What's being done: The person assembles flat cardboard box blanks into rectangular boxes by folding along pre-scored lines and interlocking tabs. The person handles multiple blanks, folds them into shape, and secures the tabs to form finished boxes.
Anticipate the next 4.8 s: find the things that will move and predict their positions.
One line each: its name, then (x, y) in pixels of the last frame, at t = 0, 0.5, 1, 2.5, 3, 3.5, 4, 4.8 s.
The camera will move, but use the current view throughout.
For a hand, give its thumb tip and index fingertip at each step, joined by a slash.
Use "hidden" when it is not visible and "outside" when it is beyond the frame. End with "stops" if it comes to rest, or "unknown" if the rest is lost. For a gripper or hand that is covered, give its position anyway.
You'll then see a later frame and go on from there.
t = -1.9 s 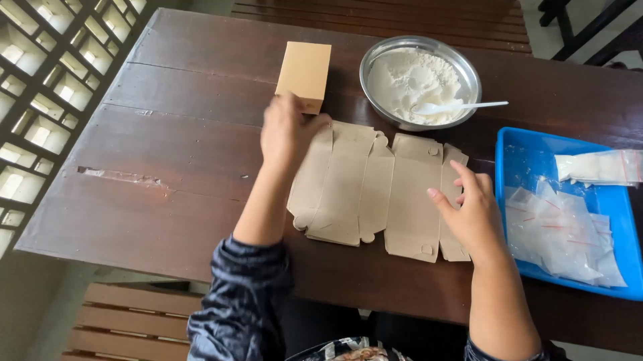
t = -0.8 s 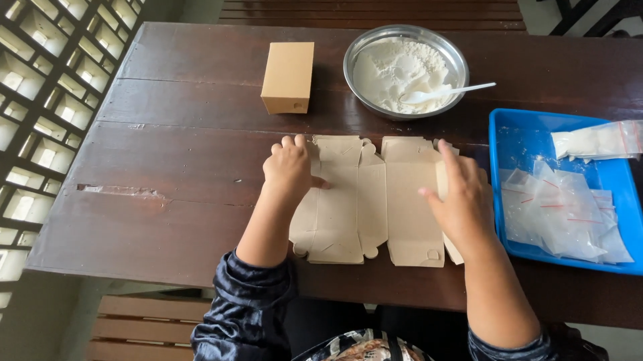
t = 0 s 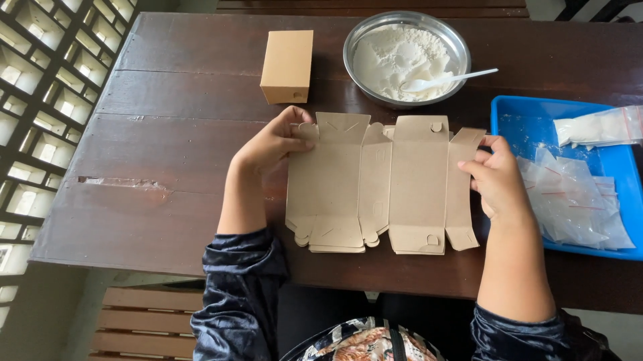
flat brown cardboard box blank: (380, 183) (379, 195) (387, 196) (378, 201) (377, 202) (362, 205) (362, 207) (368, 208)
left hand: (313, 145)/(312, 121) (332, 168)/(337, 149) (354, 186)/(358, 134) (385, 199)/(382, 156) (333, 172)/(341, 151) (338, 176)/(342, 141) (365, 211)/(364, 169) (373, 200)/(371, 163)
right hand: (460, 162)/(473, 141) (443, 160)/(452, 146) (455, 151)/(437, 147) (375, 217)/(387, 157) (416, 165)/(410, 157) (392, 174)/(379, 155) (356, 207)/(371, 162) (373, 205)/(399, 159)

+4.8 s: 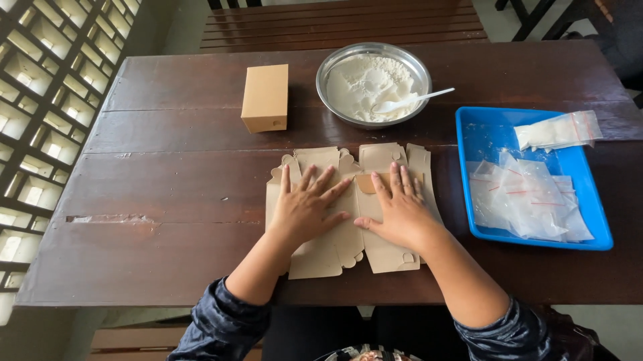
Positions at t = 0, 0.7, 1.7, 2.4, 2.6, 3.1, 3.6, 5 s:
left hand: (352, 215)/(348, 180) (348, 209)/(346, 179) (364, 216)/(354, 175) (358, 224)/(345, 180) (358, 225)/(351, 182) (353, 218)/(340, 181) (354, 224)/(335, 175) (294, 194)/(296, 187)
right hand: (353, 220)/(375, 174) (343, 225)/(349, 177) (339, 234)/(358, 179) (341, 226)/(368, 172) (348, 229)/(352, 177) (341, 220)/(363, 175) (345, 216)/(371, 167) (382, 200)/(387, 175)

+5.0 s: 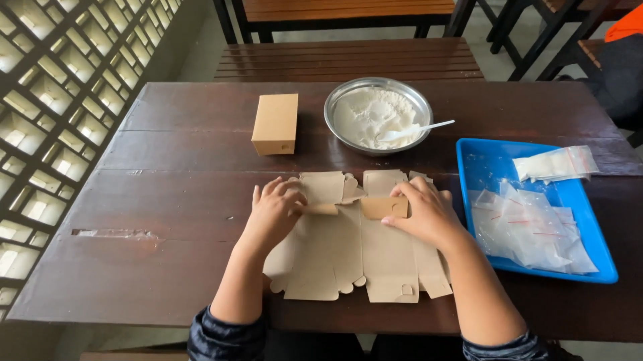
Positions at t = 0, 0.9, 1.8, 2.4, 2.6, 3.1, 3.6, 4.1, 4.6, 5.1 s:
flat brown cardboard box blank: (356, 245) (376, 199) (360, 247) (346, 236) (354, 235) (355, 233) (352, 235) (365, 246) (362, 249) (359, 250)
left hand: (302, 215)/(304, 208) (274, 208)/(309, 189) (325, 211)/(319, 217) (371, 185)/(372, 195) (369, 201)/(362, 179) (340, 226)/(340, 175) (320, 213)/(322, 185) (355, 227)/(348, 190) (368, 267)/(360, 214) (315, 210)/(316, 208)
right hand: (388, 223)/(393, 199) (451, 170)/(457, 165) (426, 291)/(433, 245) (389, 179)/(389, 159) (397, 183)/(396, 175) (407, 201)/(399, 188) (388, 202)/(377, 170) (394, 239)/(391, 220) (386, 226)/(379, 200) (342, 249)/(348, 209)

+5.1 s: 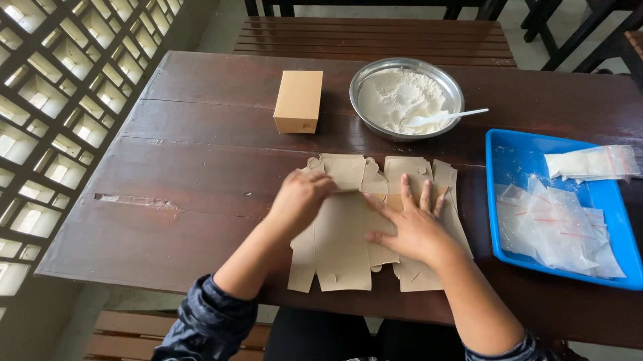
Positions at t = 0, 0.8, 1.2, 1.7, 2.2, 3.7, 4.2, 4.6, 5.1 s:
left hand: (333, 194)/(335, 192) (327, 212)/(327, 196) (331, 208)/(344, 192) (367, 240)/(362, 194) (384, 235)/(375, 191) (382, 245)/(373, 195) (391, 244)/(378, 195) (391, 235)/(371, 196) (391, 242)/(370, 193)
right hand: (359, 235)/(368, 195) (373, 220)/(373, 193) (355, 236)/(368, 196) (400, 203)/(403, 176) (404, 216)/(397, 186) (369, 233)/(390, 188) (367, 236)/(384, 188) (376, 237)/(382, 196) (384, 228)/(401, 185)

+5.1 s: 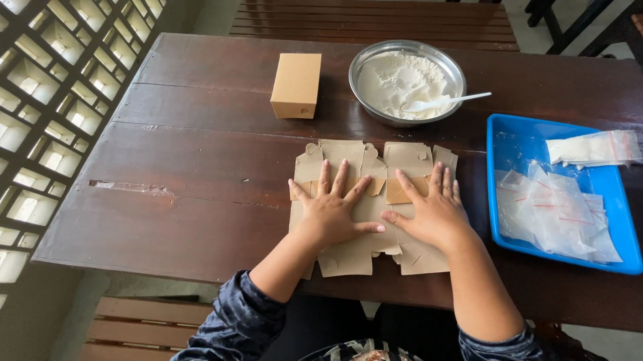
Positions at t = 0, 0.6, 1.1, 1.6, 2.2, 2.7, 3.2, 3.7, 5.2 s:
flat brown cardboard box blank: (376, 222) (376, 219) (383, 212) (383, 210) (368, 202) (375, 207) (370, 207) (369, 209) (367, 213)
left hand: (389, 228)/(368, 179) (348, 205)/(355, 170) (316, 167)/(314, 164) (318, 176)/(315, 145) (289, 170)/(285, 131) (390, 232)/(405, 190) (402, 229)/(402, 167) (399, 226)/(405, 174) (405, 223)/(402, 174)
right hand: (382, 214)/(399, 171) (399, 205)/(410, 167) (437, 163)/(442, 164) (446, 153)/(446, 152) (434, 166)/(438, 144) (438, 165)/(443, 171) (415, 191)/(411, 176) (431, 249)/(416, 206) (392, 316)/(414, 241)

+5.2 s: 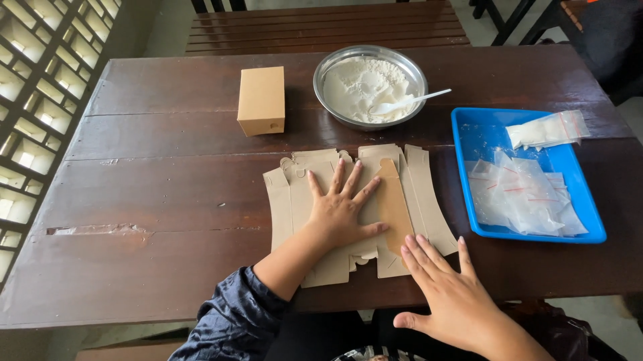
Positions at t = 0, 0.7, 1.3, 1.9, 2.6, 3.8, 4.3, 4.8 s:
flat brown cardboard box blank: (352, 221) (356, 215) (356, 214) (378, 207) (365, 213) stops
left hand: (391, 226)/(380, 177) (391, 220)/(374, 169) (362, 247)/(355, 173) (380, 239)/(366, 173) (379, 219)/(372, 173) (370, 206)/(367, 171) stops
right hand: (390, 320)/(402, 244) (379, 218)/(389, 171) (391, 254)/(415, 209) (456, 206)/(455, 234) (408, 240)/(432, 203) (380, 243)/(383, 188) (381, 261)/(395, 203) (391, 289)/(406, 221)

